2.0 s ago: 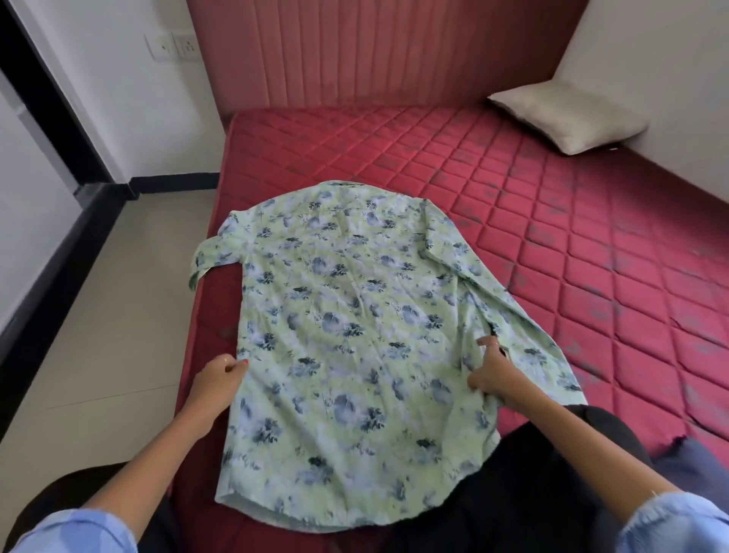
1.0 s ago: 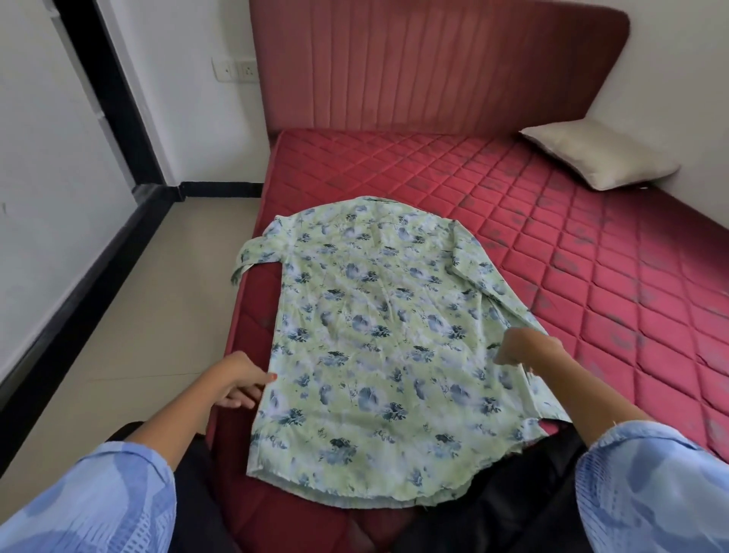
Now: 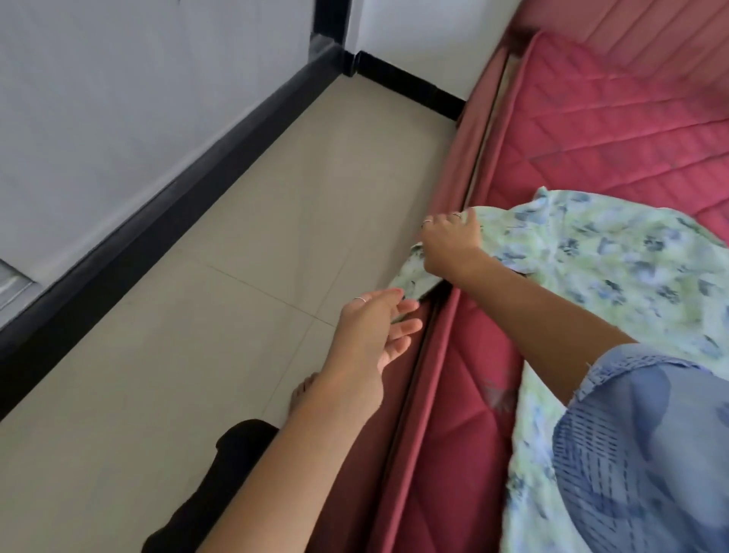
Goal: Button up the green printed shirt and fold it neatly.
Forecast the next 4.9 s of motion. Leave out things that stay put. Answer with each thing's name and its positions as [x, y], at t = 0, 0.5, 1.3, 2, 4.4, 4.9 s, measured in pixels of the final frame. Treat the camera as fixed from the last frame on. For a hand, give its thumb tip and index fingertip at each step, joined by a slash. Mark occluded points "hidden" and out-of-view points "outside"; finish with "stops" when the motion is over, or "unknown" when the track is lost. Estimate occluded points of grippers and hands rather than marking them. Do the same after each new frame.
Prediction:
green floral printed shirt: [627, 291] [648, 317] [709, 346] outside hidden hidden
left hand: [402, 297]/[405, 295] [425, 250]/[448, 263] [289, 149]/[314, 141] [557, 93]/[572, 66] unknown
right hand: [433, 244]/[432, 226] [496, 184]/[486, 184] [472, 294]/[474, 251] outside unknown

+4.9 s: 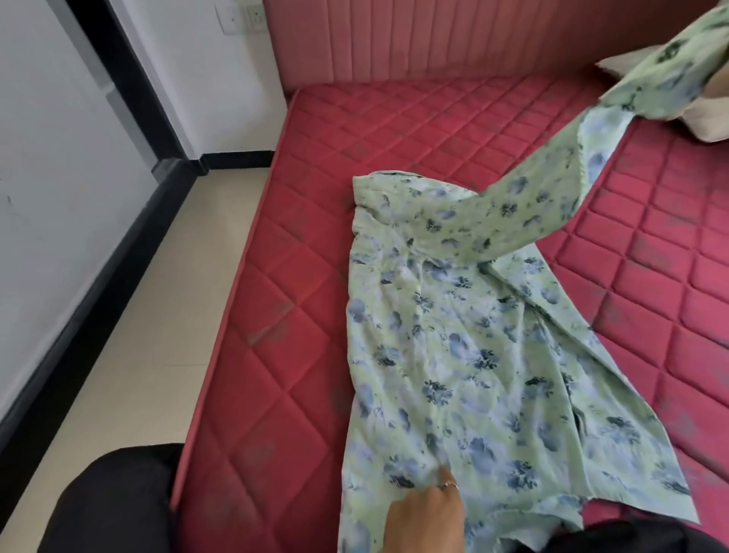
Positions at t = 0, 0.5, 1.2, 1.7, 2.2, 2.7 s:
green floral printed shirt: hidden hidden [460, 378] [454, 375] [460, 399] [453, 393]

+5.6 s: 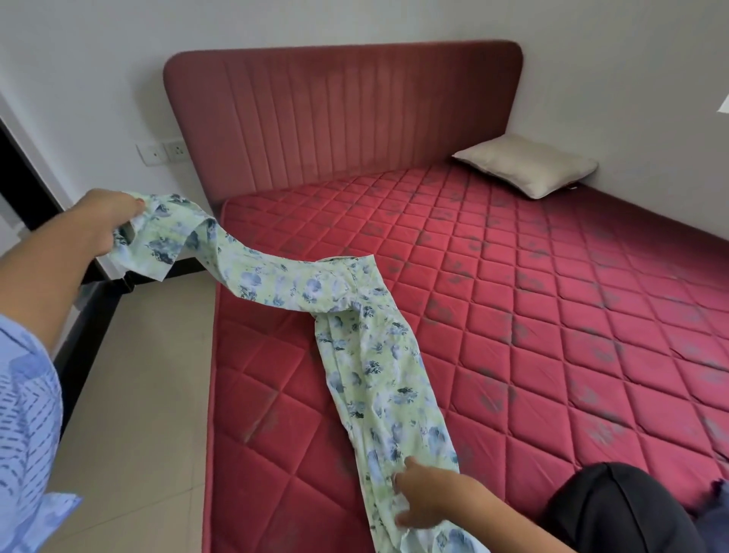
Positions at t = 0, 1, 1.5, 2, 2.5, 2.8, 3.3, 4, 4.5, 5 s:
green floral printed shirt: [382, 382] [393, 388] [399, 412] [401, 415] [401, 424] [412, 457] [387, 389] [375, 369] [387, 396] [395, 433]
left hand: [151, 200]/[144, 204] [481, 470]/[466, 470] [400, 434]/[416, 461] [414, 480]/[404, 467] [397, 498]/[396, 519] [409, 551]/[398, 530] [374, 419]/[390, 410] [408, 394]/[410, 369] [395, 380]/[393, 369] [410, 492]/[385, 453]
right hand: [398, 512]/[397, 480] [458, 429]/[448, 442] [448, 472]/[431, 482] [457, 456]/[450, 486] [452, 504]/[458, 516] outside/[474, 541] [457, 374]/[445, 391] [416, 505]/[395, 451] [437, 457]/[401, 441] [442, 455]/[456, 461]

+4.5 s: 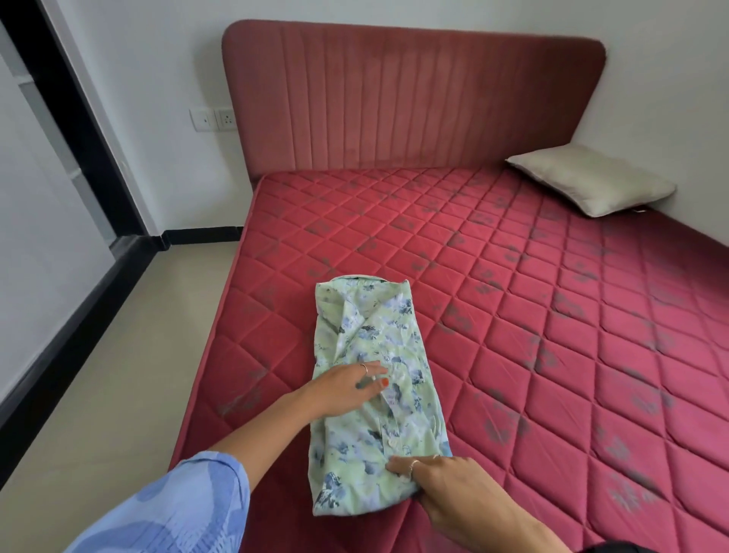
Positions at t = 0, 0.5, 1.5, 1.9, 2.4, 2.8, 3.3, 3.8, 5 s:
green floral printed shirt: [376, 399] [368, 448] [370, 388] [411, 399] [578, 529] outside hidden hidden hidden
left hand: [388, 383]/[391, 371] [374, 515]/[360, 461] [352, 419]/[350, 419] [367, 314]/[381, 332] [402, 358]/[418, 370] [674, 439]/[699, 465] outside outside outside
right hand: [417, 480]/[380, 452] [414, 483]/[429, 495] [370, 467]/[365, 405] [427, 373]/[431, 386] [635, 469]/[602, 461] outside unknown

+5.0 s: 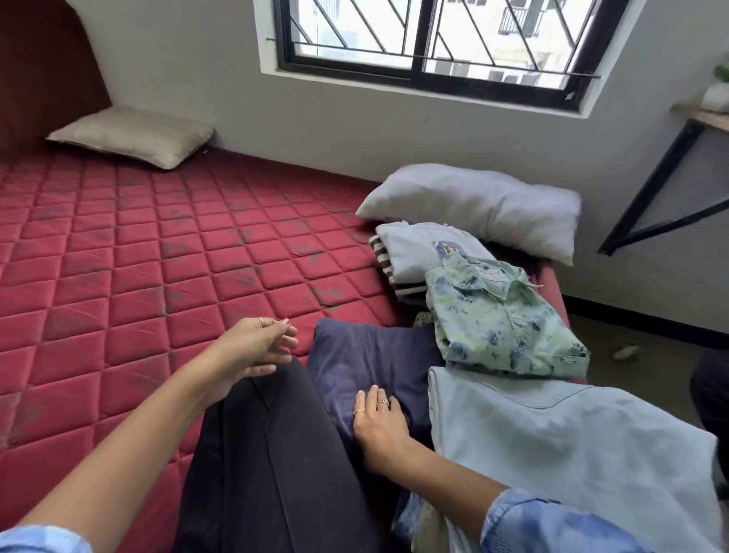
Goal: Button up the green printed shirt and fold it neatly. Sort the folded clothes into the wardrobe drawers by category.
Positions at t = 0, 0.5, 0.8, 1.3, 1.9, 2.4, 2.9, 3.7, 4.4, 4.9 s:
folded navy garment: [370, 376] [367, 355] [388, 299] [667, 258] [563, 516] stops
left hand: [288, 318]/[298, 334] [280, 320]/[292, 334] [266, 310]/[277, 323] [316, 300]/[329, 315] [295, 293]/[309, 313] outside unknown
right hand: [373, 441]/[369, 386] [365, 374]/[367, 362] [388, 281]/[387, 278] [656, 281]/[666, 266] outside outside/[15, 431] unknown

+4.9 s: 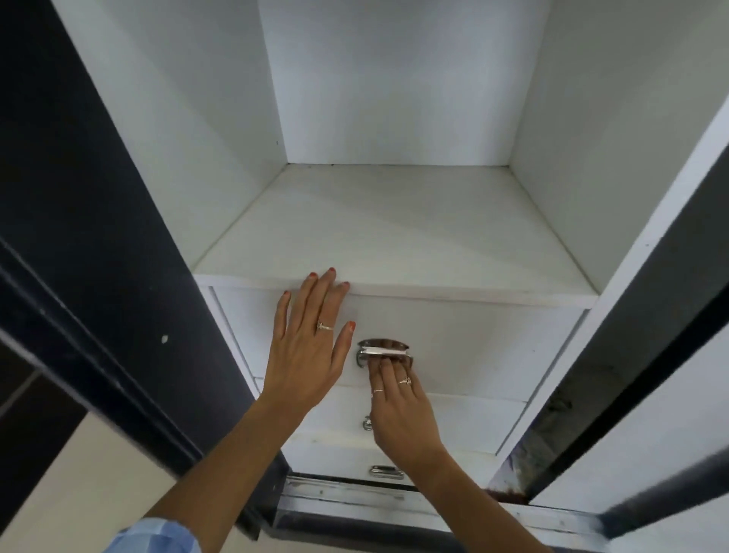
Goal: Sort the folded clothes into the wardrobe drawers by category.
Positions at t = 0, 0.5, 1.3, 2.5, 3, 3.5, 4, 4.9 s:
white drawer with metal handle: [387, 345] [393, 362] [395, 456] [377, 541] [377, 541] hidden hidden hidden
left hand: [347, 322]/[338, 281] [357, 304]/[334, 281] [289, 474]/[289, 533] outside unknown
right hand: [380, 405]/[379, 369] [366, 401]/[356, 394] [404, 552]/[375, 510] outside unknown

